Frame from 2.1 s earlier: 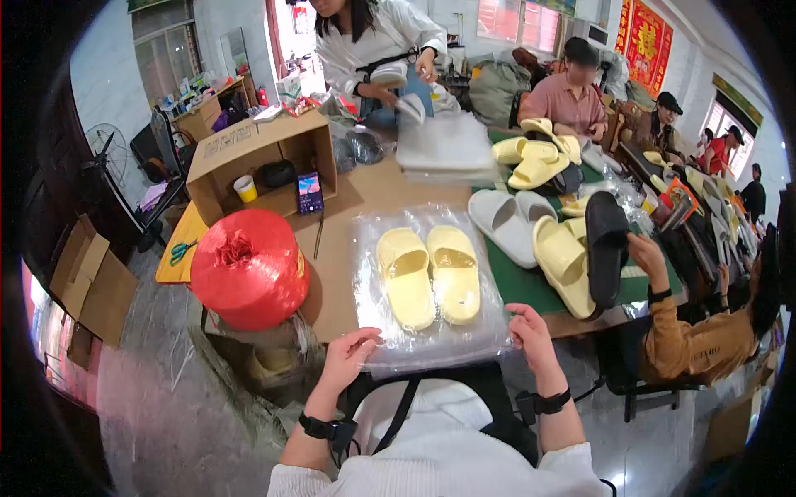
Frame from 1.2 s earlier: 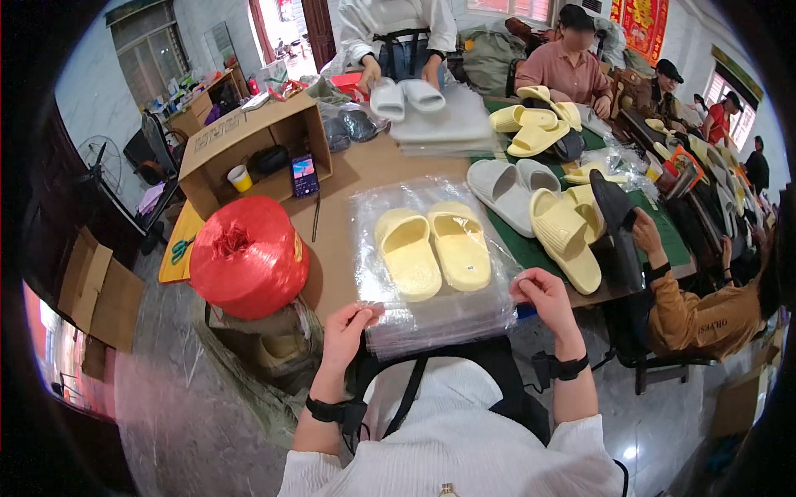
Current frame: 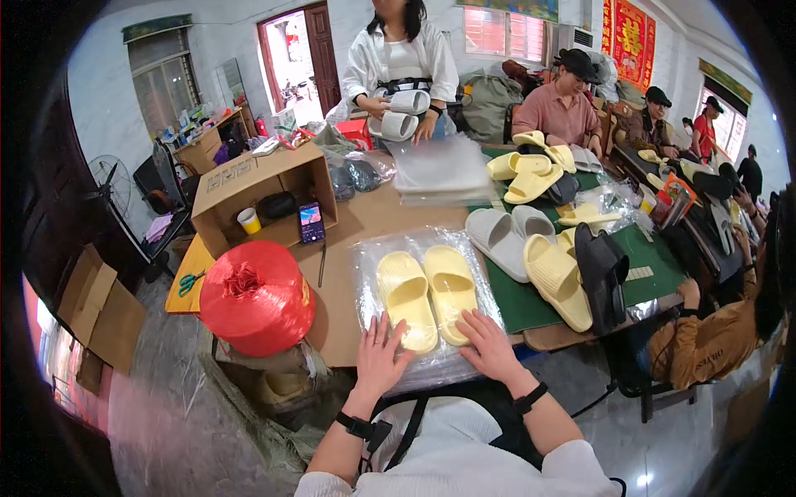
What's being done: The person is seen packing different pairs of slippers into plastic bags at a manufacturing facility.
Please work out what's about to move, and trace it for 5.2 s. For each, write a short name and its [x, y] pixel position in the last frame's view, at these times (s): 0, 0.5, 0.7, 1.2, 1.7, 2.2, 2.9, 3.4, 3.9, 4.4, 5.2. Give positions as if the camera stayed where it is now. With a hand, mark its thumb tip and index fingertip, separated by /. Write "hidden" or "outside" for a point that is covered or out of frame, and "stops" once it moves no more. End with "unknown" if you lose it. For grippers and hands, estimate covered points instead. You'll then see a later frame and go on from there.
pair of yellow slippers in clear bag: [428, 296] [428, 297] [428, 295] [432, 293] [440, 291] [434, 302] [233, 423] [261, 389] [274, 390] stops
left hand: [411, 353]/[401, 322] [416, 343]/[383, 320] [421, 331]/[391, 319] [413, 310]/[404, 314] [417, 334]/[415, 310] [419, 360]/[404, 325] [230, 444]/[226, 436] [273, 375]/[278, 386] [383, 371]/[381, 345] [419, 351]/[413, 326] [415, 353]/[408, 327]
right hand: [460, 351]/[459, 323] [460, 350]/[458, 323] [460, 350]/[459, 324] [460, 350]/[459, 324] [478, 343]/[497, 305] [451, 380]/[456, 347] [463, 356]/[462, 336] [478, 356]/[479, 334] [476, 358]/[480, 338] [487, 352]/[490, 334] [609, 268]/[613, 266]

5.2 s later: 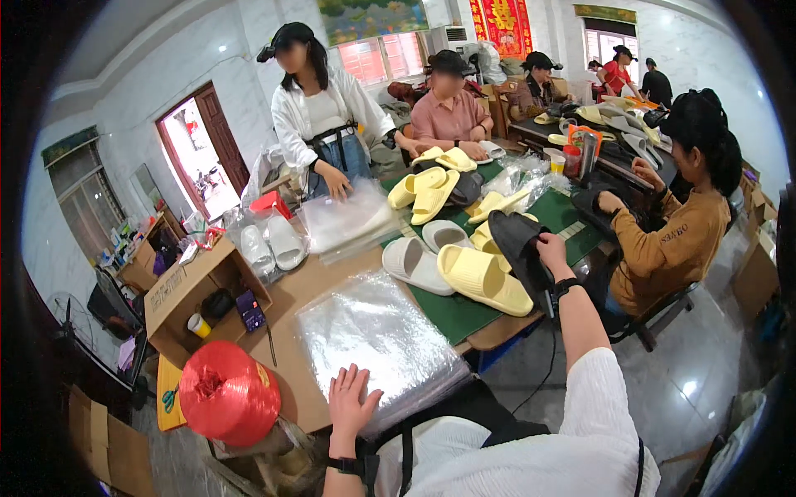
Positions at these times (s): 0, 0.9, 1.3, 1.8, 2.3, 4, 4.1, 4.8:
pair of black slippers: [522, 255] [398, 352] stops
right hand: [536, 240]/[540, 237] [402, 344]/[413, 332] [404, 345]/[411, 333] [404, 345]/[413, 336] [404, 349]/[412, 337] [400, 350]/[408, 336] [400, 350]/[408, 336] [400, 357]/[412, 334]

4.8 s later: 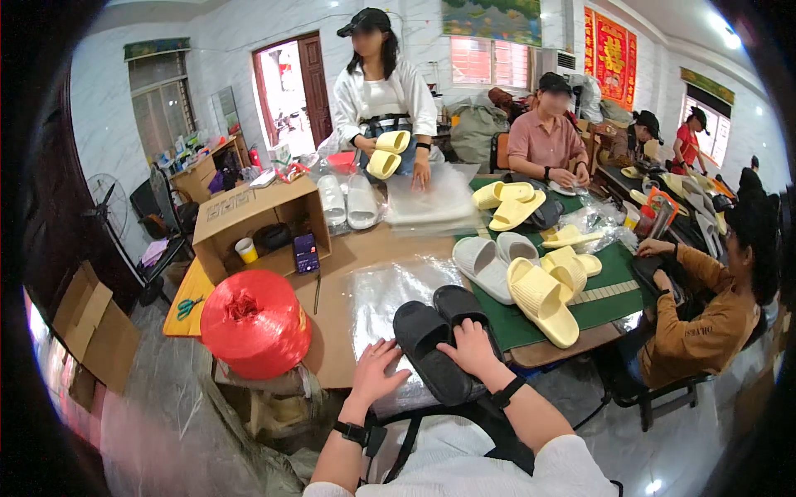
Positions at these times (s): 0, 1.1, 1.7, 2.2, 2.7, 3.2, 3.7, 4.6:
left hand: [407, 373]/[400, 352] [449, 387]/[435, 356] [402, 365]/[389, 346] [399, 369]/[387, 350] [396, 367]/[386, 350] [392, 367]/[383, 347] [234, 405]/[213, 383] [391, 365]/[386, 354]
right hand: [438, 348]/[456, 330] [420, 398]/[423, 348] [443, 348]/[457, 329] stops

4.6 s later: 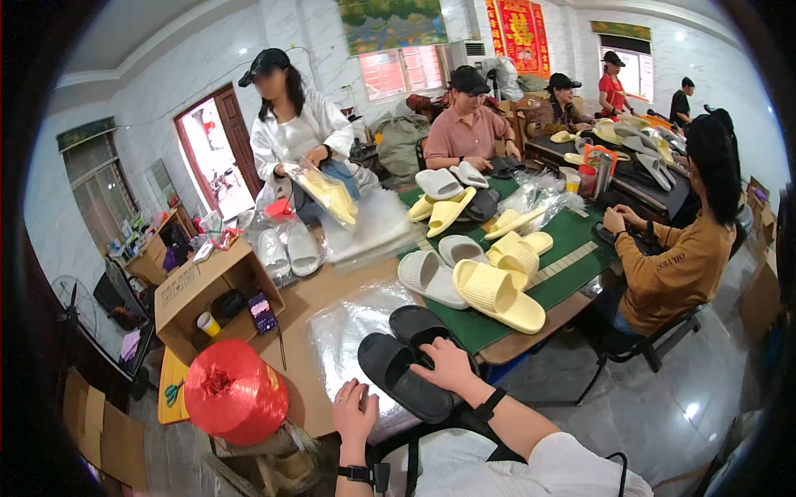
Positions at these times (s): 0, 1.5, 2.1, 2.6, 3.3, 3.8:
left hand: [374, 396]/[365, 387] [430, 402]/[404, 366] [421, 406]/[402, 383] [413, 416]/[393, 389] outside/[190, 490] [275, 445]/[224, 439]
right hand: [414, 368]/[424, 347] [402, 429]/[391, 354] [394, 427]/[392, 379] [406, 403]/[405, 368] [429, 367]/[443, 366] [432, 369]/[447, 369]

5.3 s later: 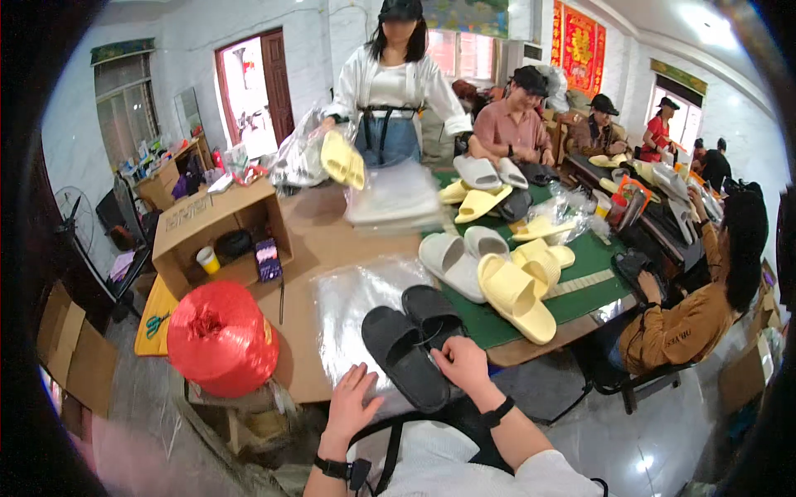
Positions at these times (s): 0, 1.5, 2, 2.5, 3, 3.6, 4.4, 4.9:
pair of black slippers: [417, 345] [445, 352] [544, 371] [496, 386] [457, 408] [456, 393] [393, 327] [402, 323]
clear plastic bag: [376, 326] [383, 326] [389, 330] [385, 333] [389, 323] [402, 313] [437, 318] [410, 332]
left hand: [383, 398]/[374, 374] [385, 397]/[377, 371] [382, 365]/[380, 362] [389, 363]/[391, 364] [388, 362]/[386, 361] [416, 382]/[428, 362] [422, 409]/[441, 392] [369, 384]/[359, 357]
right hand: [434, 351]/[449, 355] [453, 345]/[462, 348] [547, 372]/[549, 354] [506, 386]/[501, 380] [477, 412]/[483, 406] [453, 402]/[465, 396] [388, 328]/[390, 323] [402, 393]/[402, 355]

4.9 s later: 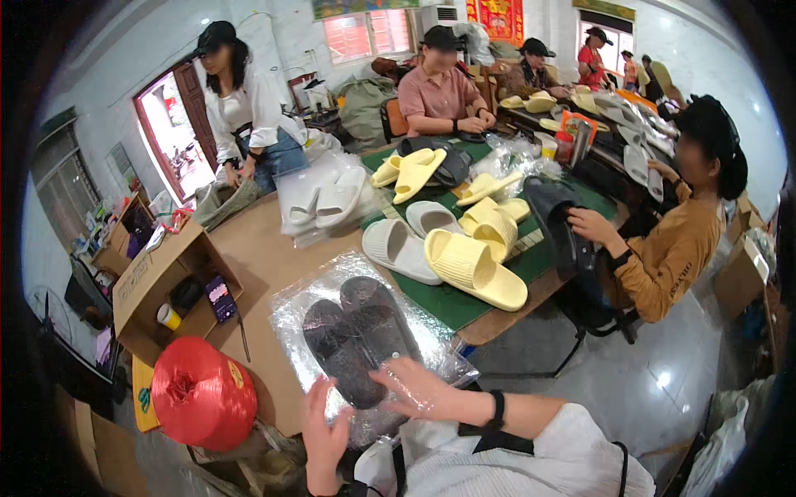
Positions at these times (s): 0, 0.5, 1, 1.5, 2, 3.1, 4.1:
pair of black slippers: [358, 338] [360, 338] [357, 340] [354, 337] [355, 347] [364, 339] outside
clear plastic bag: [367, 348] [361, 345] [360, 347] [360, 346] [359, 350] [356, 344] outside
left hand: [348, 408]/[329, 383] [338, 389]/[330, 387] [335, 413]/[339, 416] [327, 417]/[329, 419] [321, 421]/[326, 418] [364, 388]/[349, 375] outside
right hand: [385, 406]/[371, 369] [395, 367]/[393, 345] [437, 358]/[456, 349] [451, 364]/[449, 366] [458, 340]/[453, 342] [431, 356]/[427, 344] [425, 380]/[415, 353]

